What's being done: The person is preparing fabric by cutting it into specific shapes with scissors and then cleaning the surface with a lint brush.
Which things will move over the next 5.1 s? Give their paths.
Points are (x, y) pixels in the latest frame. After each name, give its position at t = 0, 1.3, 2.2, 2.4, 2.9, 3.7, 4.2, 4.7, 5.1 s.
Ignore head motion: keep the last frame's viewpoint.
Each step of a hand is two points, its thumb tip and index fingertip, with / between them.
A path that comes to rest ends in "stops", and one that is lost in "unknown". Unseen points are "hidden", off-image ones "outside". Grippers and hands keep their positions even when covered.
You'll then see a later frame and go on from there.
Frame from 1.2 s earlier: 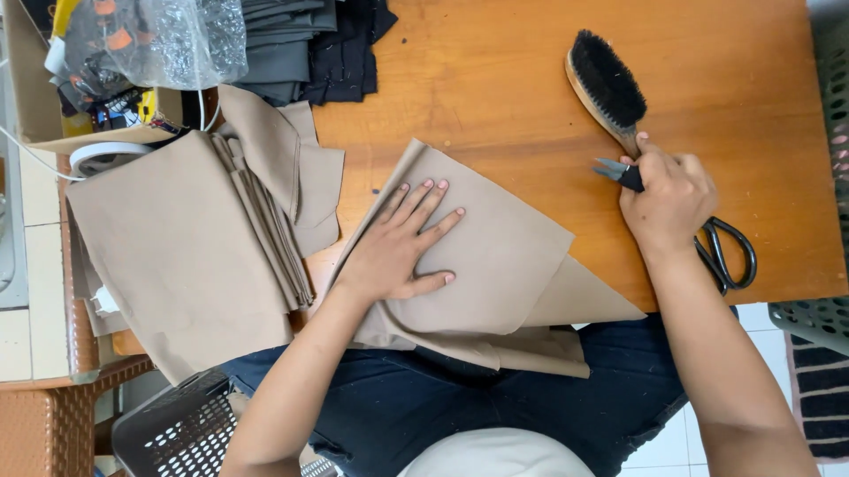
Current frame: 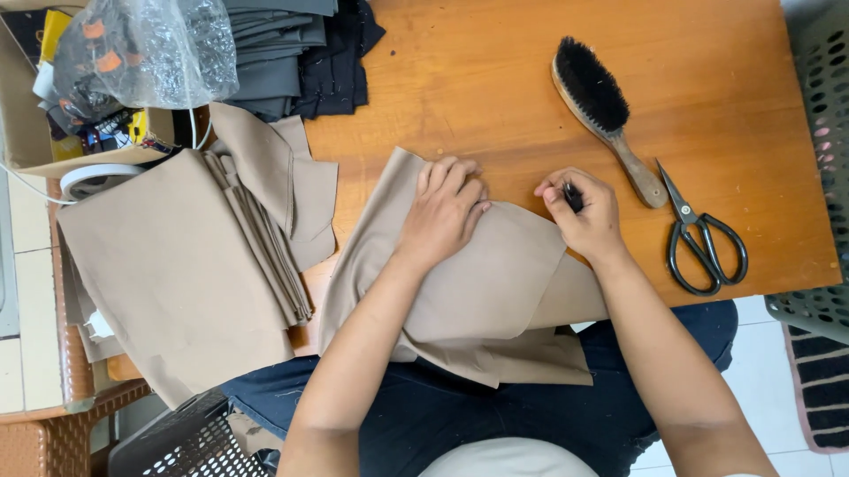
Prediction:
small black thread snips: (572, 197) (522, 208) (594, 185) (590, 174) (614, 283) (584, 186) (571, 238) (535, 159) (537, 148)
large tan fabric piece: (464, 272) (462, 278) (466, 280) (467, 278) (466, 277) (442, 218) (428, 211) (434, 211) (445, 212)
left hand: (488, 205)/(478, 202) (492, 210)/(485, 209) (474, 189)/(466, 154) (428, 171)/(419, 154) (384, 164)/(380, 163) (364, 125)/(335, 83) (526, 300)/(519, 249) (517, 298)/(519, 260) (503, 318)/(516, 279)
right hand: (542, 189)/(554, 206) (536, 182)/(551, 222) (630, 169)/(575, 189) (591, 171)/(576, 193) (587, 295)/(610, 278) (557, 179)/(576, 185) (555, 239)/(573, 239) (530, 167)/(545, 157) (525, 158)/(542, 149)

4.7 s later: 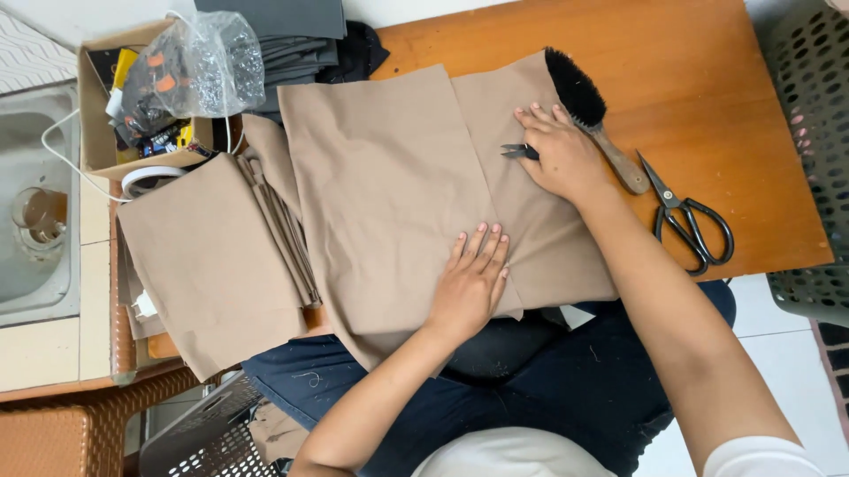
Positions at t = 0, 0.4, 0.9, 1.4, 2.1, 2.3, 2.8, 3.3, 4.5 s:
small black thread snips: (521, 151) (522, 141) (532, 128) (522, 89) (540, 78) (535, 75) (613, 259) (591, 315) (656, 369)
large tan fabric piece: (431, 199) (440, 197) (451, 193) (444, 194) (449, 194) (452, 195) (469, 200) (489, 209) (493, 292)
left hand: (507, 272)/(508, 238) (490, 284)/(500, 248) (515, 290)/(527, 254) (413, 244)/(382, 194) (350, 238)/(347, 235) (348, 230)/(346, 240) (360, 294)/(332, 282) (427, 361)/(389, 321) (375, 444)/(377, 411)
right hand: (517, 159)/(530, 149) (513, 150)/(527, 142) (522, 128)/(532, 133) (492, 94)/(511, 107) (529, 71)/(538, 93) (528, 82)/(531, 92) (575, 234)/(593, 270) (557, 307)/(575, 329) (610, 369)/(647, 391)

